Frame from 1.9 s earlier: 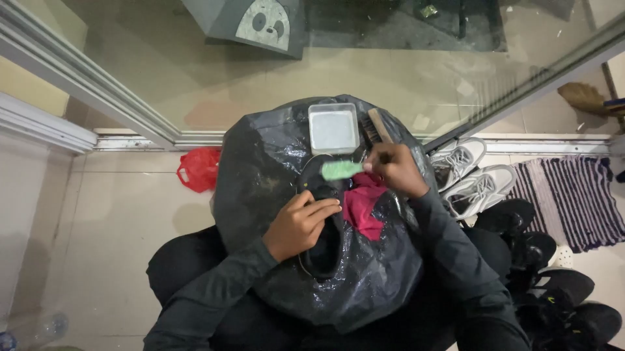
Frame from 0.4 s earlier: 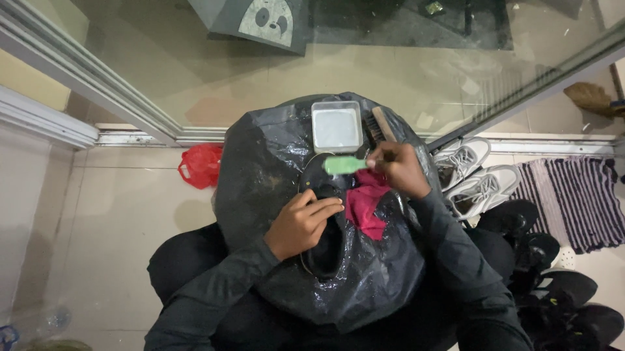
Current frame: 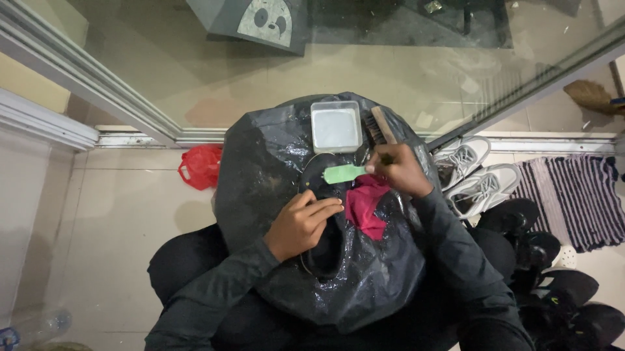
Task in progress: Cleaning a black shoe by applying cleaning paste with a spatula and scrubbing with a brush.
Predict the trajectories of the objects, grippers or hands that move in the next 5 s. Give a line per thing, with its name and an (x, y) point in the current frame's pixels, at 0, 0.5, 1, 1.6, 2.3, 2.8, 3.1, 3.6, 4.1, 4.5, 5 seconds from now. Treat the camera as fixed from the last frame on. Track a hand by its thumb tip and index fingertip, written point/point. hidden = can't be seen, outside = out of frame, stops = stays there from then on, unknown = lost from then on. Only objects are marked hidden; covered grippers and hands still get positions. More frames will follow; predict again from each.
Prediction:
light green plastic brush: (350, 173) (348, 172) (349, 170) (352, 158) (352, 163) (356, 161) (357, 162) (360, 157) (359, 164) stops
right hand: (364, 172)/(367, 170) (361, 168)/(364, 169) (364, 169)/(365, 167) (366, 161)/(369, 161) (369, 164)/(370, 163) (371, 160)/(374, 159) (371, 163)/(375, 163) (377, 157)/(380, 158) (374, 162)/(377, 163) stops

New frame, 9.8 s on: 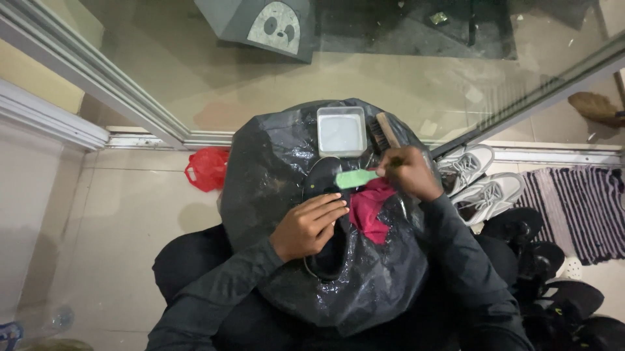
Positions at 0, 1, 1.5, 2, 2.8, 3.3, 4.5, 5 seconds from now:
light green plastic brush: (361, 177) (358, 177) (361, 175) (361, 168) (362, 175) (363, 175) (367, 164) (368, 166)

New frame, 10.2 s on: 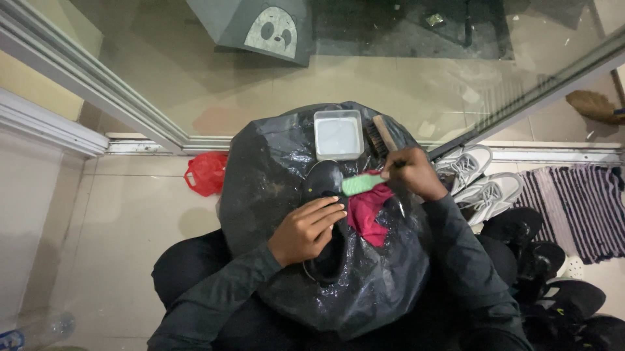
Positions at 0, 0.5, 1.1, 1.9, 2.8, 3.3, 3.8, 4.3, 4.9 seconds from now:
light green plastic brush: (367, 182) (366, 182) (364, 178) (359, 131) (357, 137) (358, 139) (349, 167) (349, 164) (350, 171)
right hand: (386, 173)/(382, 173) (388, 173)/(381, 173) (384, 172)/(379, 173) (378, 151)/(374, 133) (379, 155)/(373, 139) (386, 150)/(379, 137) (379, 165)/(375, 165) (377, 165)/(368, 168) (376, 164)/(364, 165)

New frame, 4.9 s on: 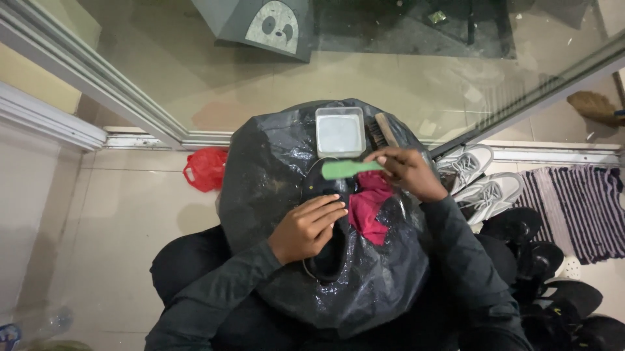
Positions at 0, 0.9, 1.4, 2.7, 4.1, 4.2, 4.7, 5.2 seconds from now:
light green plastic brush: (352, 169) (363, 171) (371, 169) (366, 180) (368, 165) stops
right hand: (379, 162)/(366, 163) (389, 155)/(382, 158) (396, 150)/(389, 153) (390, 155)/(383, 160) (393, 145)/(388, 150) (388, 152)/(384, 152) (392, 145)/(390, 147) (390, 154)/(389, 154)

